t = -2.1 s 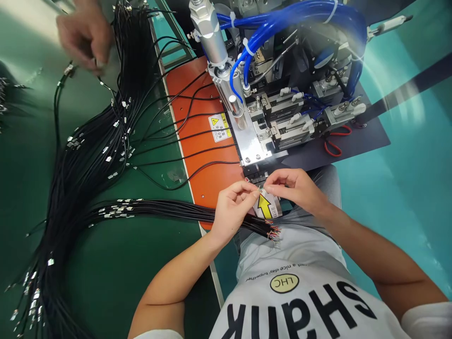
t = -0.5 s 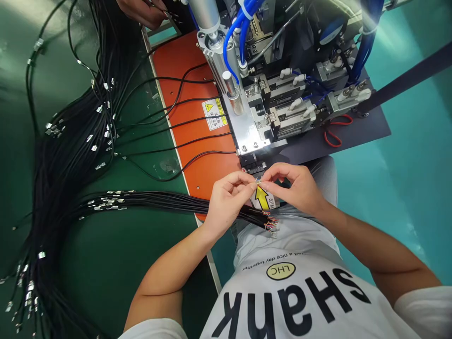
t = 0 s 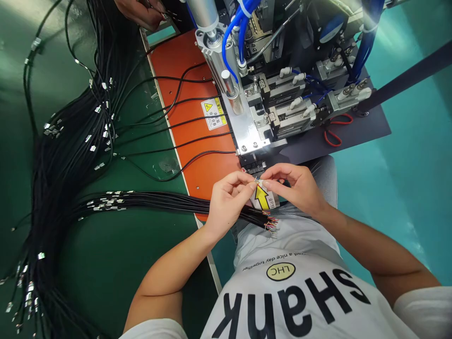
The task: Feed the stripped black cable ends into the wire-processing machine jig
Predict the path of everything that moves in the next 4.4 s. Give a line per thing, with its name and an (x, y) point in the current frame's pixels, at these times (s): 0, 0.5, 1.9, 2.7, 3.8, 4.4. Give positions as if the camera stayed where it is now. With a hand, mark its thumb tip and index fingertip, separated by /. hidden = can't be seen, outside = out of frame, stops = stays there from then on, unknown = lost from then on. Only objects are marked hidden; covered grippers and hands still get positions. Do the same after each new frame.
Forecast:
black cable with stripped end: (255, 183) (256, 183) (258, 184) (267, 194) (197, 175) (200, 175)
left hand: (258, 185)/(256, 186) (258, 187)/(257, 185) (265, 187)/(260, 188) (266, 199)/(270, 199) (242, 173)/(256, 164) (244, 173)/(256, 164)
right hand: (262, 184)/(262, 182) (265, 183)/(265, 188) (264, 183)/(264, 186) (276, 193)/(276, 199) (265, 158)/(268, 163) (266, 158)/(268, 162)

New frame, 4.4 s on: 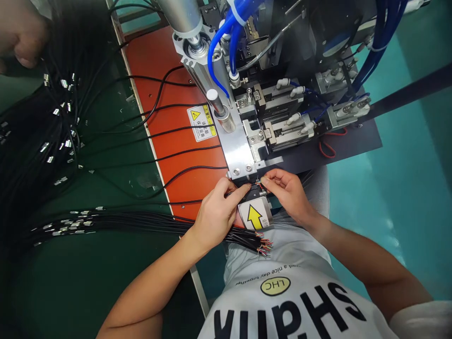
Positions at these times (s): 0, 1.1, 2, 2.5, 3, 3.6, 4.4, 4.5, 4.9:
black cable with stripped end: (185, 202) (183, 203) (184, 202) (184, 202) (184, 202) (177, 202) (180, 206) (171, 202) (172, 194)
left hand: (236, 198)/(250, 186) (240, 198)/(252, 186) (238, 200)/(251, 188) (241, 198)/(250, 188) (240, 200)/(249, 190) (220, 223)/(228, 201) (221, 231)/(232, 211) (219, 230)/(232, 209) (217, 219)/(227, 196)
right hand: (261, 181)/(263, 183) (265, 188)/(263, 190) (261, 180)/(259, 182) (262, 182)/(263, 185) (260, 182)/(265, 184) (259, 185)/(267, 188) (296, 199)/(293, 203) (301, 199)/(297, 202) (304, 200)/(300, 200)

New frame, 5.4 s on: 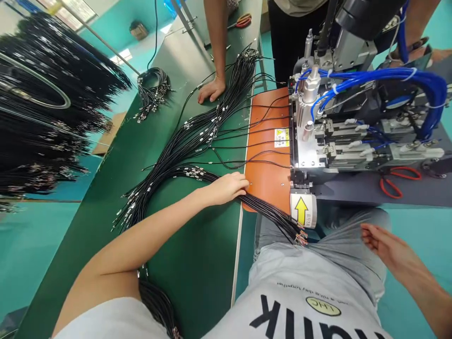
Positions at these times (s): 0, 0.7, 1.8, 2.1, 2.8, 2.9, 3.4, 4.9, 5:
black cable with stripped end: (249, 191) (266, 184) (267, 180) (266, 180) (265, 184) (266, 184) (265, 183) (260, 184) (260, 184)
left hand: (248, 191)/(249, 193) (266, 185)/(266, 187) (307, 192)/(309, 194) (305, 195)/(308, 194) (306, 193)/(305, 192) (306, 194)/(305, 193) (310, 186)/(309, 189) (304, 187)/(302, 189) (303, 187)/(303, 189)
right hand: (370, 230)/(361, 228) (366, 217)/(356, 217) (321, 189)/(319, 192) (317, 190)/(316, 194) (316, 195)/(315, 196) (316, 191)/(315, 194) (309, 194)/(309, 198) (306, 194)/(306, 197) (305, 194)/(305, 197)

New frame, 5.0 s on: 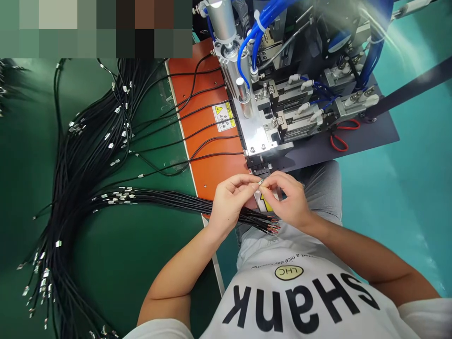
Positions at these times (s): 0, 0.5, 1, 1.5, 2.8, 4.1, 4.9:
black cable with stripped end: (203, 200) (202, 200) (204, 200) (206, 199) (205, 199) (207, 176) (209, 172)
left hand: (259, 184)/(260, 184) (257, 183)/(256, 184) (259, 183)/(258, 186) (260, 183)/(258, 186) (261, 182)/(258, 186) (251, 173)/(258, 167) (250, 173)/(261, 166)
right hand: (263, 189)/(265, 193) (262, 188)/(262, 192) (265, 186)/(265, 186) (264, 187)/(265, 187) (266, 185)/(262, 182) (272, 162)/(273, 165) (272, 160)/(274, 164)

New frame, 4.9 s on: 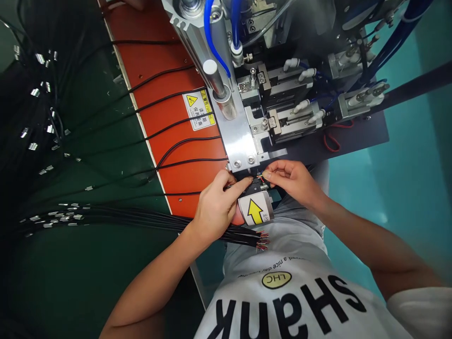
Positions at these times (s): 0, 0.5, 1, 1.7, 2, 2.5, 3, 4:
left hand: (235, 190)/(250, 181) (242, 190)/(251, 179) (243, 192)/(251, 179) (238, 191)/(252, 181) (240, 191)/(251, 184) (240, 192)/(249, 184) (240, 191)/(247, 182) (220, 216)/(218, 190)
right hand: (263, 174)/(265, 177) (265, 174)/(266, 176) (264, 174)/(265, 177) (261, 173)/(260, 173) (264, 174)/(264, 177) (268, 183)/(268, 181) (270, 180)/(264, 173) (264, 173)/(266, 181)

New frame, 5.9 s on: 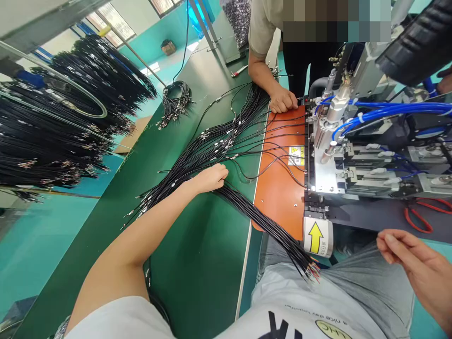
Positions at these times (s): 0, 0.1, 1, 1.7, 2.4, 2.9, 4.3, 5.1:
bundle of black cables: (244, 204) (244, 204) (240, 201) (242, 203) (245, 204) (246, 203) (257, 205) (266, 194)
black cable with stripped end: hidden hidden hidden hidden hidden hidden (258, 254) (315, 218)
left hand: (222, 180)/(223, 181) (222, 175)/(223, 175) (218, 161)/(216, 156) (226, 149)/(223, 144) (236, 201)/(237, 194) (205, 185)/(209, 183) (261, 218)/(268, 218) (314, 221)/(318, 220)

